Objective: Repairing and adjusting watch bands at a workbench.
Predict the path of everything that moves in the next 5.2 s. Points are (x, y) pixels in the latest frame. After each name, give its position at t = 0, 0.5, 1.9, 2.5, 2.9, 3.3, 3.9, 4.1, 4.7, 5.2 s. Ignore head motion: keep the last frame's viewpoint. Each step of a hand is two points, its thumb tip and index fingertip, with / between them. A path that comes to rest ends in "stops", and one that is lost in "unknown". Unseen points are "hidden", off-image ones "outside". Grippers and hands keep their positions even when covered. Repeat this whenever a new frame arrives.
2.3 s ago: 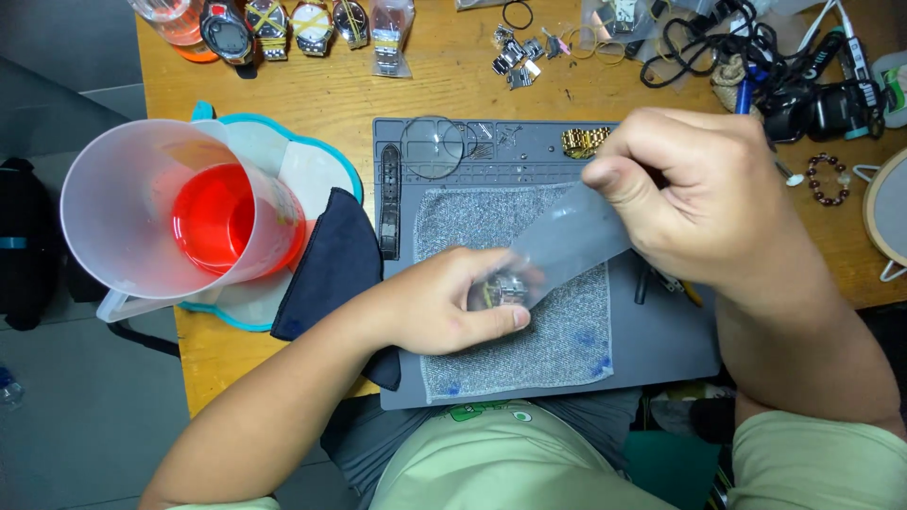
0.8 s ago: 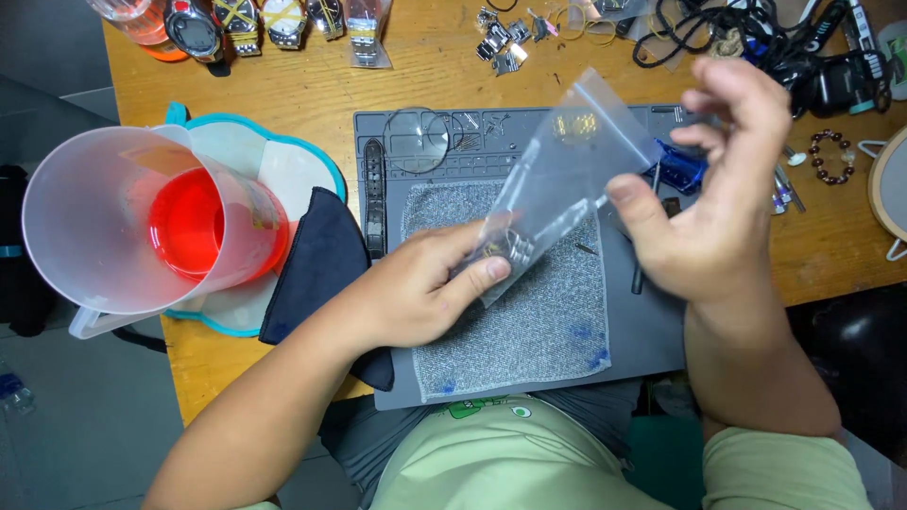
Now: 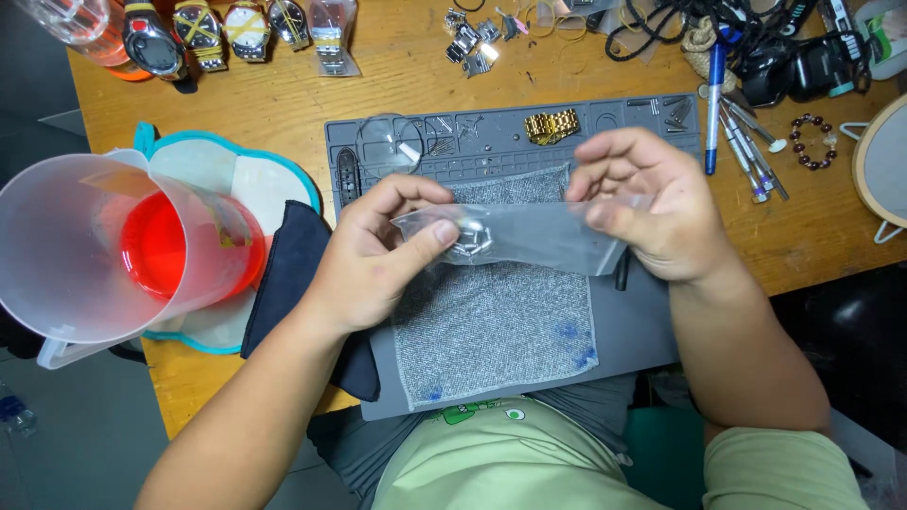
clear zip bag with metal watch: (517, 235) (494, 198) (486, 220) (512, 201) (499, 189) (481, 212) (453, 254) (450, 259) (460, 259) (464, 219)
left hand: (447, 236)/(447, 198) (436, 211)/(449, 194) (444, 214)/(460, 216) (481, 264)/(478, 214) (463, 238)/(480, 220) (480, 271)/(477, 220) (444, 233)/(468, 209) (408, 194)/(454, 206) (436, 224)/(466, 188) (471, 264)/(463, 231)
right hand: (581, 215)/(583, 162) (538, 217)/(529, 191) (495, 219)/(496, 208) (550, 149)/(531, 155) (509, 182)/(496, 120) (492, 194)/(476, 171) (480, 269)/(443, 222) (472, 261)/(441, 234) (496, 260)/(463, 239) (491, 224)/(476, 168)

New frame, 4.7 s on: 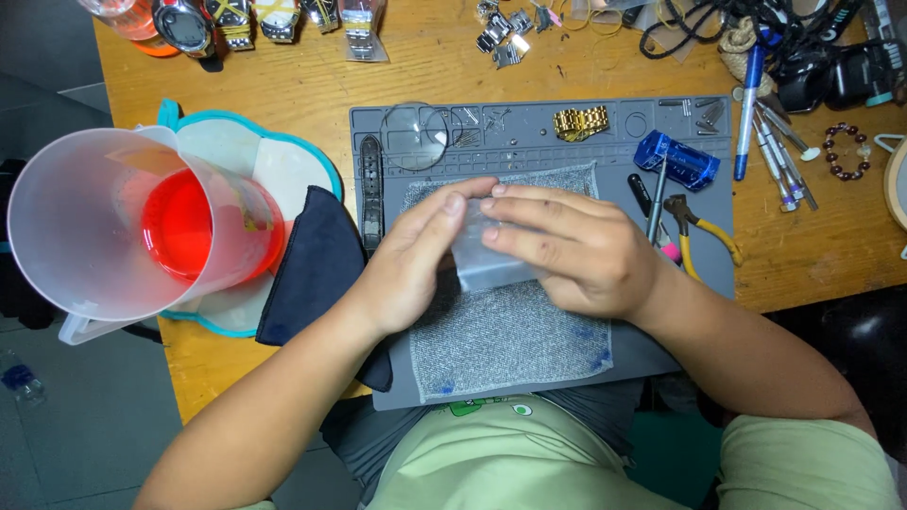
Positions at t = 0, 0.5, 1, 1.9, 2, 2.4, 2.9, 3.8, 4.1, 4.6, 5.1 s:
clear zip bag with metal watch: (485, 252) (490, 211) (496, 230) (491, 245) (492, 248) (512, 263) (525, 213) (522, 228) (539, 256) (537, 259) (548, 251)
blue and white marker pen: (747, 112) (747, 112) (747, 112) (747, 112) (747, 112) (747, 112) (747, 112) (747, 112) (747, 112) (747, 112) (758, 95)
left hand: (463, 215)/(493, 179) (495, 258)/(489, 224) (495, 257)/(510, 240) (501, 259)/(515, 240) (505, 263)/(516, 245) (516, 286)/(519, 244) (455, 220)/(486, 179) (470, 219)/(483, 190) (444, 230)/(459, 225) (486, 271)/(462, 261) (485, 285)/(503, 236)
right hand: (520, 255)/(490, 232) (519, 218)/(507, 159) (490, 279)/(509, 226) (762, 191)/(780, 155) (711, 215)/(726, 174) (542, 305)/(542, 233) (607, 223)/(579, 223) (615, 265)/(618, 259) (627, 274)/(619, 270) (600, 251)/(596, 242) (774, 128)/(792, 95)

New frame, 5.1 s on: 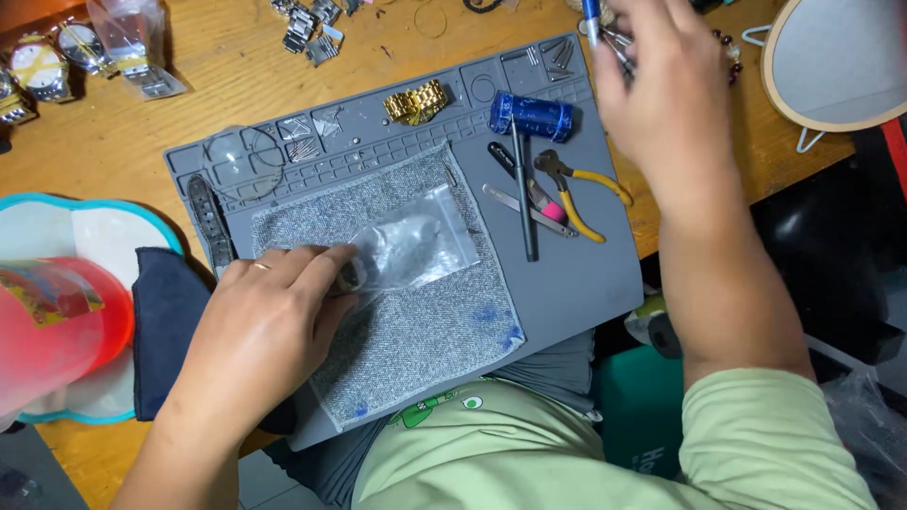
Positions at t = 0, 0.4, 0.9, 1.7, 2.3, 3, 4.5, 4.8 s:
clear zip bag with metal watch: (404, 249) (395, 258) (390, 261) (374, 256) (345, 251) (345, 259) (362, 260) (354, 264)
blue and white marker pen: (592, 21) (580, 54) (452, 161) (500, 183) (433, 261) (497, 191) (434, 202) (476, 225)
small blue marker cap: hidden hidden hidden (428, 252) (336, 299) (363, 310) hidden hidden
left hand: (345, 305)/(347, 249) (350, 308)/(336, 256) (343, 291)/(335, 266) (342, 279)/(325, 250) (358, 304)/(344, 278) (347, 319)/(337, 316) (387, 299)/(384, 273) (396, 307)/(383, 269)
right hand: (597, 59)/(599, 20) (586, 77)/(562, 29) (450, 174)/(448, 160) (496, 143)/(471, 166) (365, 253)/(375, 272) (416, 187)/(422, 166) (376, 199)/(369, 176) (386, 219)/(379, 220)

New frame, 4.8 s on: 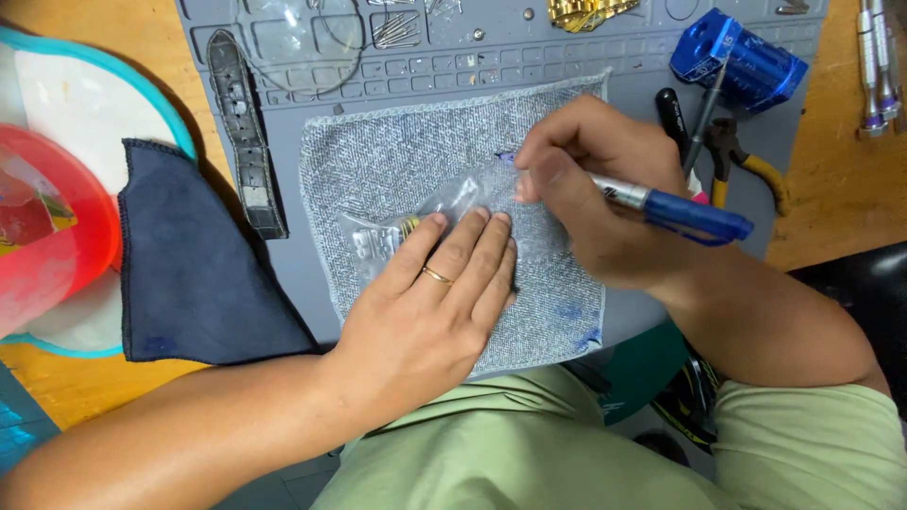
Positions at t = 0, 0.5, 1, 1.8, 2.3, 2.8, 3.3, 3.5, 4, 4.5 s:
blue and white marker pen: (641, 200) (627, 222) (599, 205) (596, 211) (610, 206) (608, 210) (608, 205) (602, 214) (610, 205) (622, 202)
left hand: (506, 287)/(502, 231) (483, 283)/(498, 228) (481, 280)/(496, 226) (485, 280)/(497, 228) (496, 275)/(498, 226) unknown
right hand: (542, 165)/(526, 161) (519, 198)/(535, 186) (491, 196)/(523, 187) (497, 193)/(525, 188) (511, 186)/(538, 185) (508, 187)/(535, 186) (512, 183)/(538, 184) (508, 188)/(539, 189) (515, 178)/(543, 178) (523, 177)/(550, 184)

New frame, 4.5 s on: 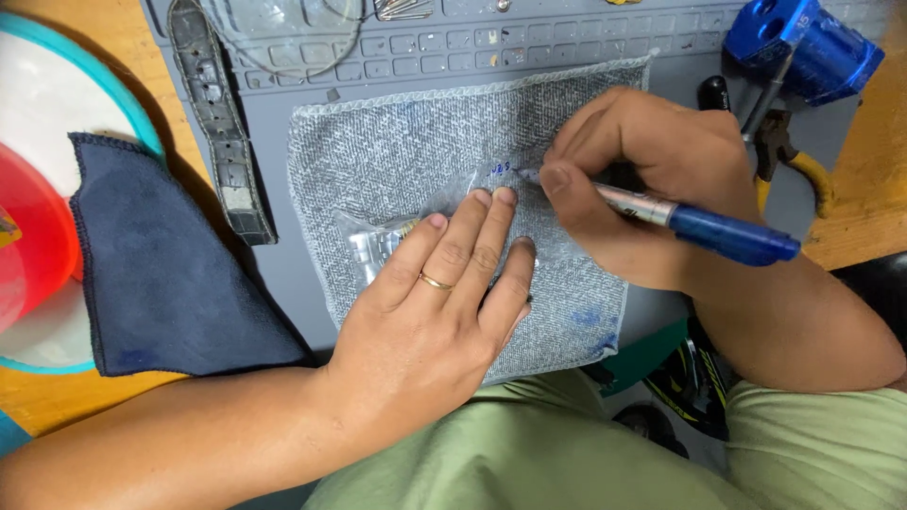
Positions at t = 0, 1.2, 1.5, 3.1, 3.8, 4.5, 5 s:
blue and white marker pen: (663, 214) (674, 213) (678, 215) (703, 208) (704, 206) (709, 205) (715, 204)
right hand: (545, 180)/(579, 190) (556, 168)/(591, 187) (562, 176)/(594, 192) (582, 166)/(620, 182) (587, 158)/(625, 176) (585, 160)/(625, 180) (592, 157)/(633, 182)

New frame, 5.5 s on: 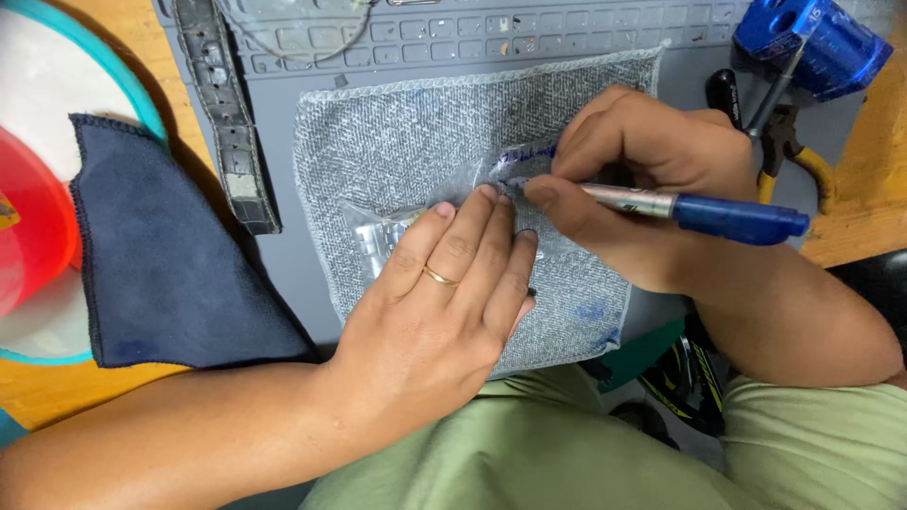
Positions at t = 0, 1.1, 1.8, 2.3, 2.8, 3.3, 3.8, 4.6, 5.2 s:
blue and white marker pen: (663, 207) (665, 213) (665, 216) (668, 217) (682, 206) (690, 212) (683, 209) (697, 209) (693, 204)
right hand: (533, 201)/(569, 195) (537, 190)/(577, 190) (547, 186)/(580, 193) (548, 186)/(581, 194) (558, 182)/(592, 187) (565, 181)/(597, 192) (559, 179)/(593, 192) (576, 171)/(610, 190) (574, 169)/(601, 181)

